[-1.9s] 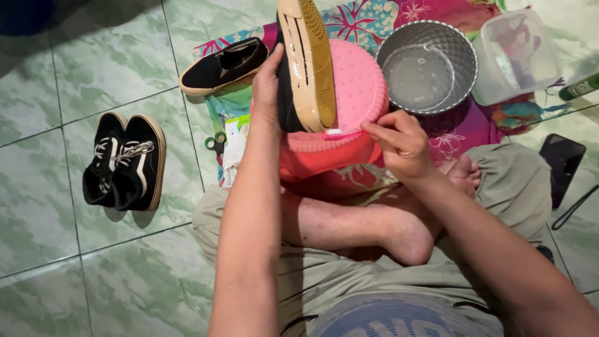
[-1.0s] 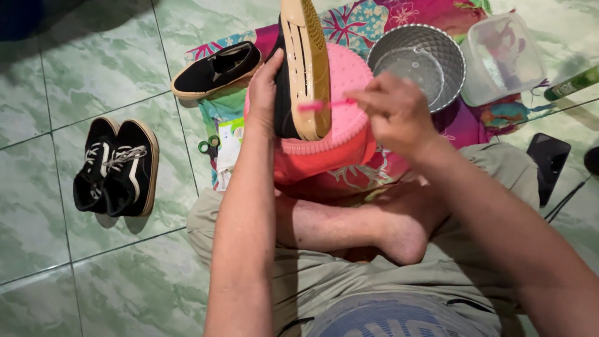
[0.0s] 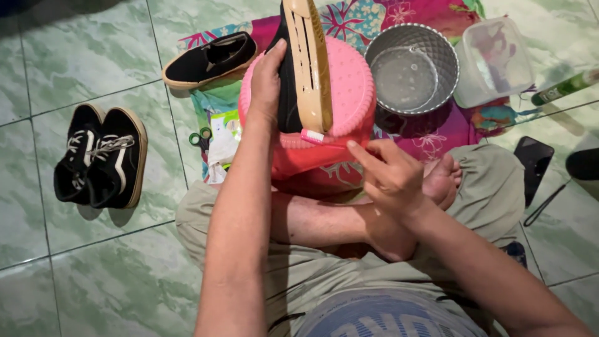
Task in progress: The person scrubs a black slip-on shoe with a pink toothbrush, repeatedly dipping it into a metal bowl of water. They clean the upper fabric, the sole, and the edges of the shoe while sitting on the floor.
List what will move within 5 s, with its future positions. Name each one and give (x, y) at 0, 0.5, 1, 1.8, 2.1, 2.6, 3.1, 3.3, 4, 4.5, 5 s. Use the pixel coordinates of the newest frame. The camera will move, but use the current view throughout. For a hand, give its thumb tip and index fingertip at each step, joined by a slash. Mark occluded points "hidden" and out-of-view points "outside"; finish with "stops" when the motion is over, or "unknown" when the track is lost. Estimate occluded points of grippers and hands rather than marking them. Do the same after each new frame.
black slip-on shoe: (303, 66) (304, 66) (304, 66) (306, 68) (304, 64) (320, 55) (311, 48) (310, 50) (300, 66) (293, 73) (291, 75)
pink toothbrush: (333, 142) (343, 139) (345, 136) (345, 141) (338, 123) (356, 127) (375, 142) (360, 120) (358, 127) (341, 135) (319, 120)
left hand: (283, 43)/(299, 44) (284, 43)/(300, 44) (284, 43)/(299, 43) (284, 43)/(301, 46) (285, 43)/(300, 46) (330, 110)/(317, 104) (305, 50)/(310, 59) (305, 43)/(311, 54) (288, 57)/(290, 61) (275, 72)/(280, 77) (270, 77)/(277, 88)
right hand: (380, 161)/(352, 143) (384, 142)/(356, 133) (378, 127)/(356, 126) (386, 138)/(359, 132) (383, 139)/(358, 121) (363, 156)/(360, 131) (389, 176)/(391, 152) (384, 160)/(377, 144) (392, 155)/(374, 146) (378, 156)/(360, 152) (365, 139)/(342, 135)

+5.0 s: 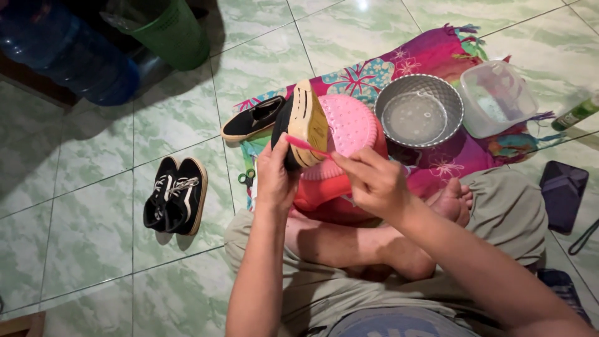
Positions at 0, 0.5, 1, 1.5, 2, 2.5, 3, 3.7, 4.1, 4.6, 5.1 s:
black slip-on shoe: (300, 124) (299, 127) (300, 129) (301, 129) (306, 129) (307, 132) (319, 139) (317, 139) (309, 149) (305, 153) (302, 153)
pink toothbrush: (317, 152) (337, 178) (330, 176) (317, 168) (316, 162) (334, 181) (346, 180) (346, 192) (342, 151) (335, 143) (339, 130)
left hand: (286, 127)/(292, 134) (278, 132)/(283, 136) (282, 135)/(288, 140) (277, 133)/(285, 138) (289, 138)/(294, 146) (290, 141)/(293, 148) (306, 153)/(311, 163) (293, 156)/(302, 170) (283, 171)/(289, 184) (279, 178)/(285, 188) (280, 178)/(284, 188)
right hand: (352, 163)/(333, 161) (369, 184)/(351, 184) (365, 183)/(345, 181) (356, 175)/(333, 174) (355, 174)/(334, 172) (370, 186)/(352, 185) (386, 194)/(366, 188) (385, 200)/(364, 197) (367, 164)/(355, 161) (367, 152)/(350, 151) (366, 142)/(350, 139)

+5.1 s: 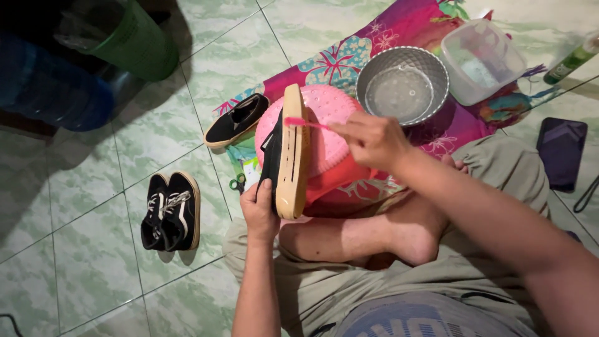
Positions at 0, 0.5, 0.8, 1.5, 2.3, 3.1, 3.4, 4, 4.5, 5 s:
pink toothbrush: (315, 125) (314, 152) (318, 137) (297, 118) (312, 129) (306, 123) (314, 173) (312, 184) (305, 190) (296, 112)
left hand: (266, 182)/(272, 192) (266, 181)/(273, 191) (263, 179)/(270, 188) (272, 181)/(277, 190) (281, 177)/(285, 188) (267, 177)/(274, 188) (265, 177)/(272, 188) (267, 176)/(274, 187) (252, 169)/(273, 180) (257, 175)/(268, 186)
right hand: (346, 133)/(329, 134) (351, 154)/(329, 153) (352, 145)/(331, 143) (324, 136)/(304, 123) (334, 151)/(320, 137) (330, 141)/(318, 132) (342, 192)/(328, 186) (348, 199)/(325, 189) (340, 198)/(318, 191) (319, 124)/(306, 120)

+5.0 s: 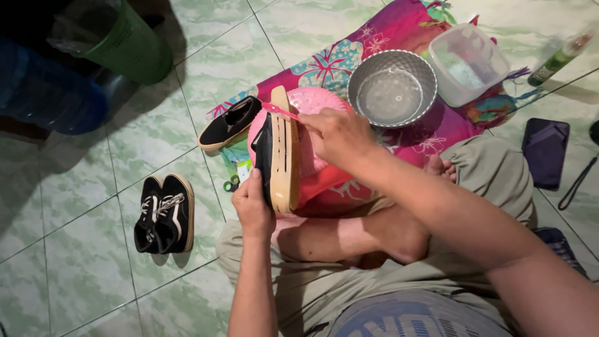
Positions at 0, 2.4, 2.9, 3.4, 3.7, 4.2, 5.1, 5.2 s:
black slip-on shoe: (278, 150) (282, 147) (286, 117) (289, 116) (286, 117) (283, 116) (289, 111) (287, 110)
pink toothbrush: (288, 114) hidden hidden (403, 92) (408, 99) (418, 111) (400, 100) (369, 134)
left hand: (250, 177)/(262, 188) (268, 168)/(276, 176) (270, 142)/(274, 159) (271, 138)/(275, 152) (266, 142)/(271, 152) (260, 143)/(265, 153) (267, 139)/(272, 146) (270, 138)/(275, 147)

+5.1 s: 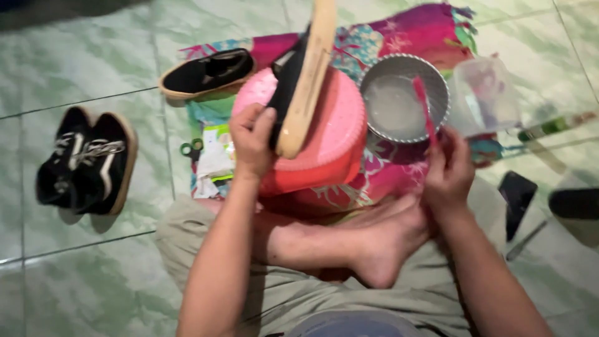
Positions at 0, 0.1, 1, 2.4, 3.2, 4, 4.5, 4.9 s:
pink toothbrush: (428, 114) (388, 141) (326, 125) (323, 77) (326, 47) (325, 69) (341, 79) (336, 69)
right hand: (437, 146)/(441, 130) (398, 171)/(400, 155) (354, 151)/(341, 142) (351, 110)/(336, 92) (353, 82)/(338, 68) (346, 105)/(336, 92) (354, 111)/(348, 96) (349, 105)/(342, 89)

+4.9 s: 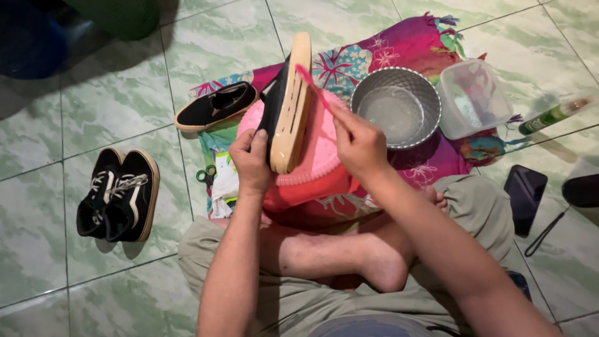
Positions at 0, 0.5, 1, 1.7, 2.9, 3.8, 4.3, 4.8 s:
pink toothbrush: (319, 93) (315, 128) (314, 152) (305, 179) (310, 89) (313, 155) (310, 133) (310, 134)
left hand: (258, 131)/(263, 141) (259, 131)/(263, 141) (265, 129)/(269, 139) (266, 123)/(280, 137) (265, 125)/(274, 142) (269, 124)/(275, 141) stops
right hand: (335, 122)/(327, 109) (339, 153)/(327, 144) (344, 173)/(329, 165) (345, 194)/(323, 190) (330, 121)/(319, 105) (335, 187)/(323, 169) (334, 165)/(322, 150) (336, 170)/(322, 158)

